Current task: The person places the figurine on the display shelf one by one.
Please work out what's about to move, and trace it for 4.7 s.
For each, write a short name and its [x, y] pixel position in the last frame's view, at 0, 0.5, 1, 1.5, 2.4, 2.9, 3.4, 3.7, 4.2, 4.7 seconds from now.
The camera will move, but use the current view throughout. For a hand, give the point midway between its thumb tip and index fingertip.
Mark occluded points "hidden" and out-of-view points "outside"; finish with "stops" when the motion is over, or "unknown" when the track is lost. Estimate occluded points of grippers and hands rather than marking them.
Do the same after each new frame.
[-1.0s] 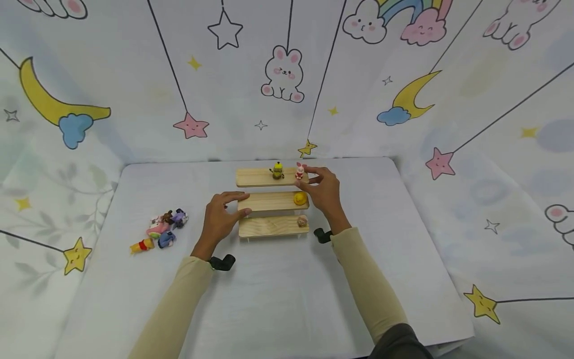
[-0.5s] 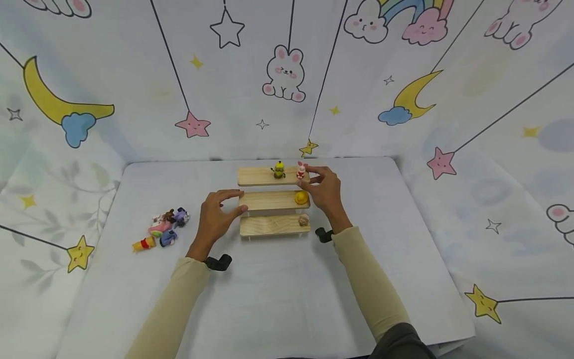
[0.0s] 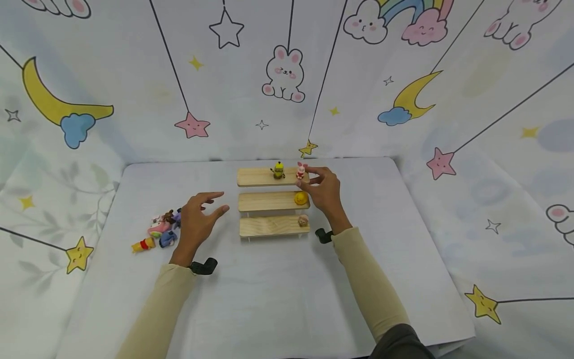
purple Gengar figurine: [178, 216] [178, 216] [178, 216] [179, 216] [180, 213] [179, 213] [187, 211] [189, 210] [190, 210] [200, 198]
left hand: [226, 200] [206, 205] [189, 212] [181, 215] [185, 210] [180, 213] [193, 208] [195, 209] [193, 210] [201, 198]

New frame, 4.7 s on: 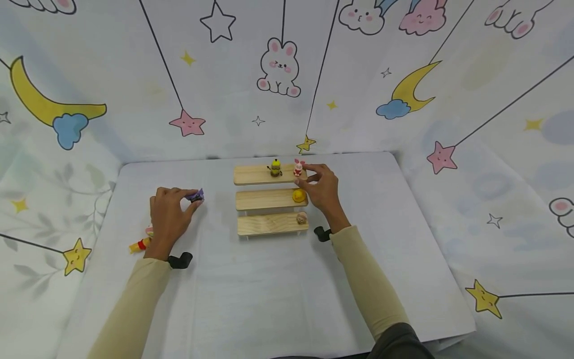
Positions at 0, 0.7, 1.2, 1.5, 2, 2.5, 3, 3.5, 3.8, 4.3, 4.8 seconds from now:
purple Gengar figurine: [196, 196] [215, 177] [234, 170] [242, 170] stops
left hand: [197, 196] [218, 177] [238, 170] [247, 170] [251, 170] [245, 171] [221, 177] [199, 186] [183, 192] [160, 202] [154, 215]

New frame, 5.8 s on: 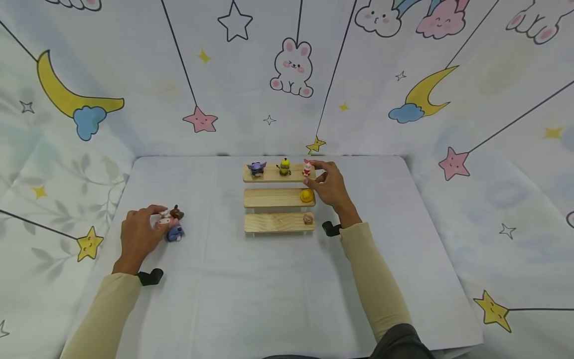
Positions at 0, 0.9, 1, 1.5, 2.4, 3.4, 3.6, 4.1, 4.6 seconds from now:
pink figurine with green and white hat: [165, 218] [170, 216] [173, 216] [177, 216] [183, 199] [226, 191] [236, 190] [259, 193] [278, 193]
left hand: [169, 217] [172, 215] [167, 213] [173, 217] [187, 197] [228, 187] [239, 188] [262, 191] [281, 191]

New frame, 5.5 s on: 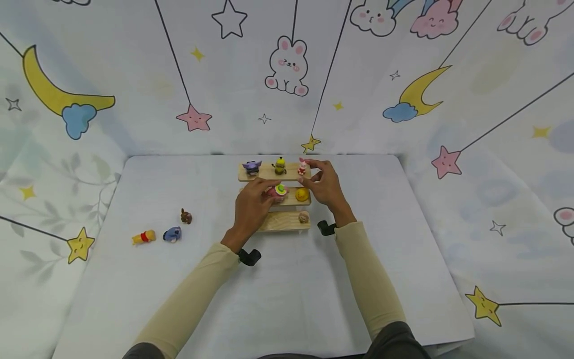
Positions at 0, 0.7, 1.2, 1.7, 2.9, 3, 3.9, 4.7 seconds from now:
brown Eevee figurine: [187, 215] [187, 215] [187, 215] hidden [186, 214] [186, 213] [208, 201] [238, 194]
left hand: [282, 189] [265, 193] [240, 194] [211, 199] [190, 214] [191, 213] [212, 200] [243, 194]

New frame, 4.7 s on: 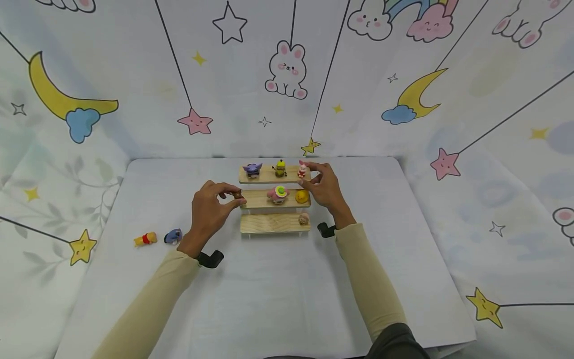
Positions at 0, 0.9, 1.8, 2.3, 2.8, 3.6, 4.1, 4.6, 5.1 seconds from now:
brown Eevee figurine: [238, 195] [249, 193] stops
left hand: [243, 196] [255, 192] [244, 193] [228, 196] [211, 201] [178, 213] [159, 221] [150, 233] [146, 240]

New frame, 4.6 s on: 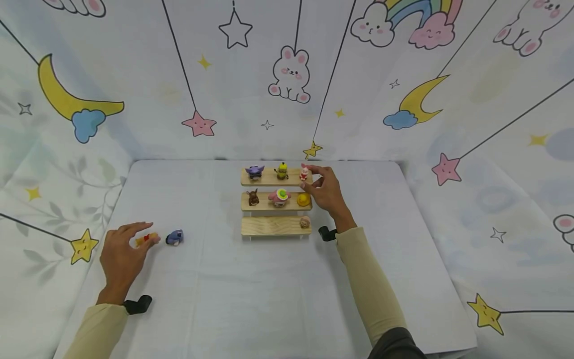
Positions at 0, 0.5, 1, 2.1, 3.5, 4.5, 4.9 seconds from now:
Winnie the Pooh figurine: [146, 239] [147, 239] [150, 237] [173, 216] [247, 214] [276, 221] [281, 221]
left hand: [153, 233] [148, 240] [148, 238] [175, 215] [250, 215] [280, 221] [285, 223]

